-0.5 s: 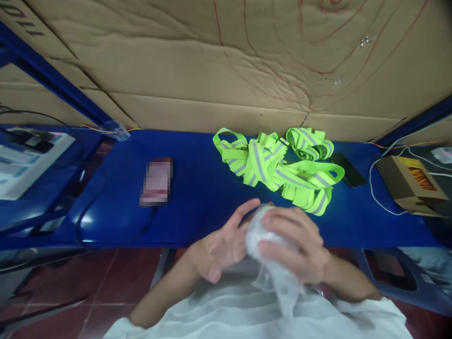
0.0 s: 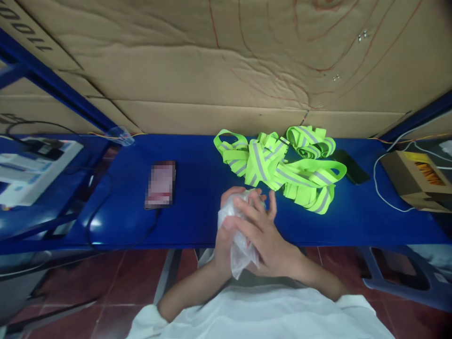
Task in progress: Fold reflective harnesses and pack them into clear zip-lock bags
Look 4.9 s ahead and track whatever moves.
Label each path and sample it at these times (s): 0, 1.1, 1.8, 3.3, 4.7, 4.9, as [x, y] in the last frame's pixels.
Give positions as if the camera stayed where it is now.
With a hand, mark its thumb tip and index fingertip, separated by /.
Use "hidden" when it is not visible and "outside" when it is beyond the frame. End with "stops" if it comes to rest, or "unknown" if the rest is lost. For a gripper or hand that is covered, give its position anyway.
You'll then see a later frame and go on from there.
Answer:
bunch of clear zip-lock bags: [239, 235] [184, 126] [182, 135] [147, 128] [140, 138] [152, 142]
loose neon green reflective harness: [277, 170] [277, 170] [278, 164] [271, 159] stops
left hand: [230, 207]/[244, 188] [206, 138]/[197, 115] [183, 137]/[176, 119] unknown
right hand: [231, 257]/[228, 217] [269, 226]/[263, 219] [293, 198]/[289, 190] [195, 144]/[192, 145] [144, 132]/[140, 122] [163, 141]/[165, 143]

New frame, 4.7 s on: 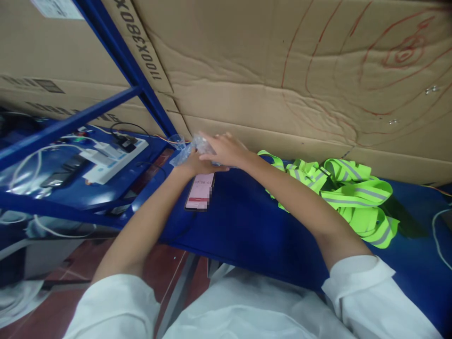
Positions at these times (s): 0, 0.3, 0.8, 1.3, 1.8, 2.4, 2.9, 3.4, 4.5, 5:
bunch of clear zip-lock bags: [200, 150] [205, 153] [227, 156] [223, 158] [222, 160] [214, 155] [208, 151] [230, 161] stops
loose neon green reflective harness: [328, 193] [328, 193] [328, 193] [328, 193] [328, 193] [328, 193] [328, 193] [328, 193] [331, 186] [391, 173]
left hand: [225, 168]/[222, 153] [193, 153]/[196, 143] [215, 154]/[223, 151] [220, 157]/[224, 151] [220, 155]/[220, 149] [214, 184]/[204, 159] [212, 173]/[206, 160] [257, 195]/[255, 184] [282, 152]/[273, 141] [320, 188]/[318, 162]
right hand: [204, 145]/[202, 136] [213, 153]/[212, 154] [217, 166]/[217, 165] [224, 163]/[226, 149] [224, 163]/[227, 153] [215, 160]/[212, 151] [211, 156]/[213, 143] [351, 190]/[336, 174] [407, 143]/[418, 148] outside

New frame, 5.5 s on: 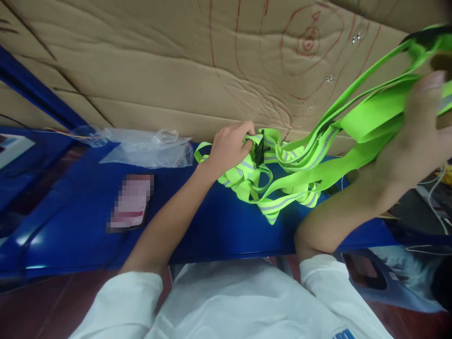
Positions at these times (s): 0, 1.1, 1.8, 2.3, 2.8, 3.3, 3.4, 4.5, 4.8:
loose neon green reflective harness: [304, 155] [251, 160] [252, 158] [253, 157] [244, 156] [247, 154] [248, 154] [247, 163] [248, 166]
left hand: [246, 141]/[253, 137] [239, 119]/[231, 109] [244, 145]/[246, 105] [243, 148]/[249, 107] [242, 145]/[247, 103] [243, 141]/[248, 100] [243, 140]/[248, 100] [247, 143]/[250, 128] [247, 134]/[252, 119]
right hand: [398, 92]/[382, 72] [233, 137]/[240, 117] [253, 148]/[254, 101] [250, 151]/[252, 104] [248, 149]/[250, 104] [251, 144]/[252, 99] [251, 144]/[252, 100] [245, 149]/[243, 110] [251, 125]/[246, 119]

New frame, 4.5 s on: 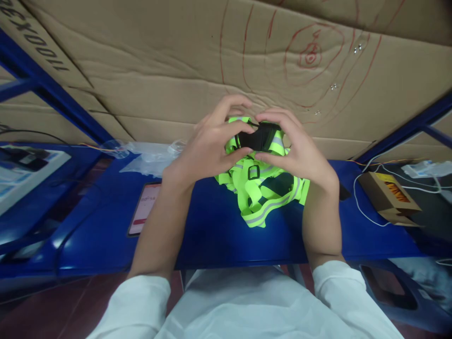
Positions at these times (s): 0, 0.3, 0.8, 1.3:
left hand: [255, 153]/[258, 138] [255, 144]/[260, 130] [254, 143]/[258, 128] [250, 143]/[252, 128]
right hand: [253, 158]/[251, 122] [259, 136]/[254, 130] stops

